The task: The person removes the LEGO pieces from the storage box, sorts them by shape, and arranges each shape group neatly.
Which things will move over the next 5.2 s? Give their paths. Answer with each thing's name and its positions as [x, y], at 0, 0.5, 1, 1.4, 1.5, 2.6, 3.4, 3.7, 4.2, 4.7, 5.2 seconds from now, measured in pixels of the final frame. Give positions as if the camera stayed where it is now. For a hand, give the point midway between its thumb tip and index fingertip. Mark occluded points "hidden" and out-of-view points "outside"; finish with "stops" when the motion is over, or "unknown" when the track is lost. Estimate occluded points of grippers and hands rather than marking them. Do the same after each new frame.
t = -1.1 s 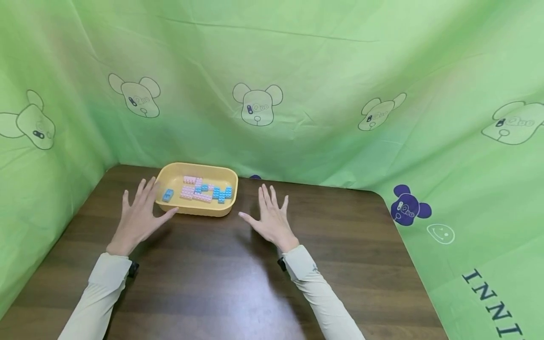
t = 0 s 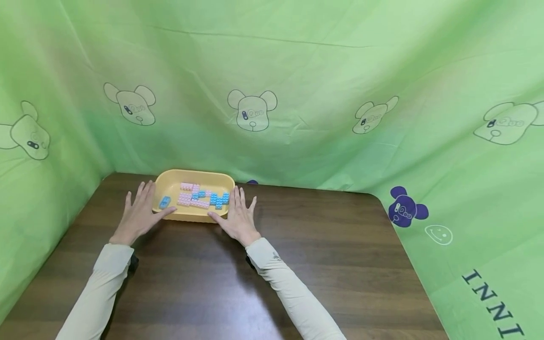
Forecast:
yellow plastic storage box: [194, 195] [192, 199] [188, 214] [188, 227] [188, 229] [188, 233] stops
blue LEGO brick: [213, 198] [213, 198] [213, 198] [213, 198] [213, 198] [213, 198] [213, 198] [213, 239] [210, 236] [209, 235] [219, 232]
left hand: [179, 195] [177, 200] [171, 216] [170, 232] [170, 234] unknown
right hand: [237, 199] [235, 204] [233, 219] [234, 234] [235, 236] [240, 224] [223, 229] [223, 234] [227, 238] [223, 235] [230, 230]

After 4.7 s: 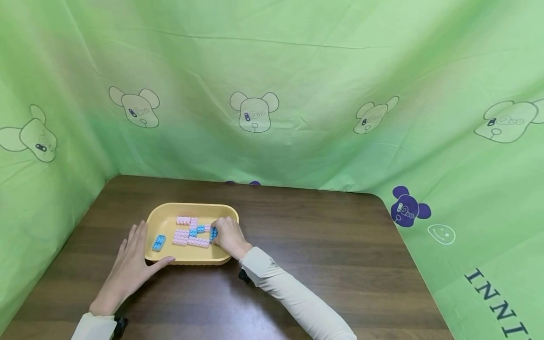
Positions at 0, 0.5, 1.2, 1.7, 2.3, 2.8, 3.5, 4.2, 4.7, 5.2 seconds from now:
blue LEGO brick: [213, 233] [222, 230] [250, 226] [253, 233] stops
blue LEGO brick: [225, 239] [225, 239] [225, 239] [225, 239] [225, 239] [225, 239] [225, 239] [218, 238] [219, 237] [224, 226]
right hand: [226, 235] [233, 230] [260, 223] [265, 232] [265, 235] [262, 219] [236, 224] [234, 237] [234, 236] [235, 225]

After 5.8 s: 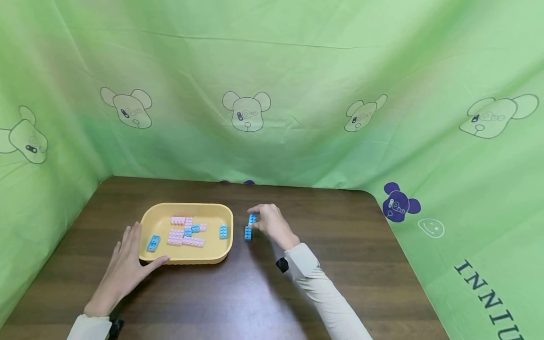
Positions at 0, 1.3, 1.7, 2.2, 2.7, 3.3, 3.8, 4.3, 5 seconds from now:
blue LEGO brick: [252, 219] [258, 232] stops
blue LEGO brick: [224, 232] [224, 232] [224, 232] [224, 232] [224, 232] hidden hidden hidden [232, 212]
right hand: [263, 220] [268, 232] [267, 224] [251, 212] [234, 224] unknown

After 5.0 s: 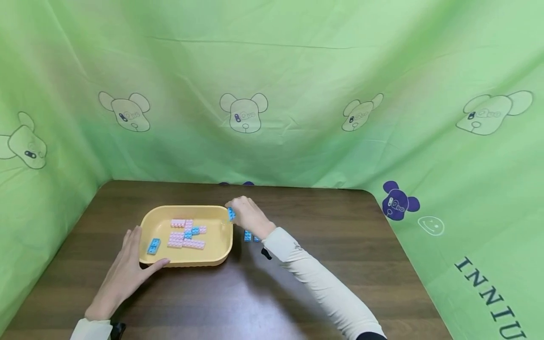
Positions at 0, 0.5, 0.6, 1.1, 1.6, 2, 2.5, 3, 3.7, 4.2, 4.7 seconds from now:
blue LEGO brick: [231, 213] [259, 220] [264, 223] [267, 233] stops
right hand: [244, 213] [270, 223] [274, 226] [278, 237] [277, 236] [266, 218] [238, 213] [214, 214] [203, 219] unknown

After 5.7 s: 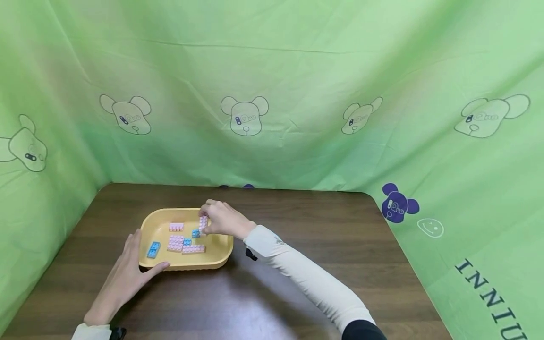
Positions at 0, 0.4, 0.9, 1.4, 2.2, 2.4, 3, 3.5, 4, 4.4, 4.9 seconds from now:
pink LEGO brick: [203, 223] [224, 224] [248, 227] [272, 234] [276, 238] stops
right hand: [216, 225] [236, 225] [260, 227] [284, 233] [288, 237] [287, 233] [261, 217] [232, 212] [209, 212] [197, 217] [184, 227]

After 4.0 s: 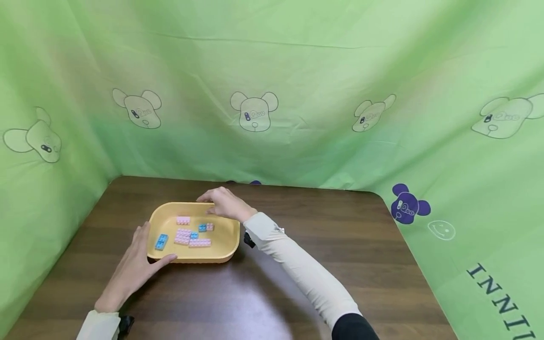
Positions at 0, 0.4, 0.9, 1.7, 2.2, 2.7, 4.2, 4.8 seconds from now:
pink LEGO brick: [183, 220] [183, 220] [183, 220] [181, 223] [181, 223] hidden [250, 205] [281, 221]
right hand: [216, 208] [205, 212] [191, 221] [193, 226] [196, 226] unknown

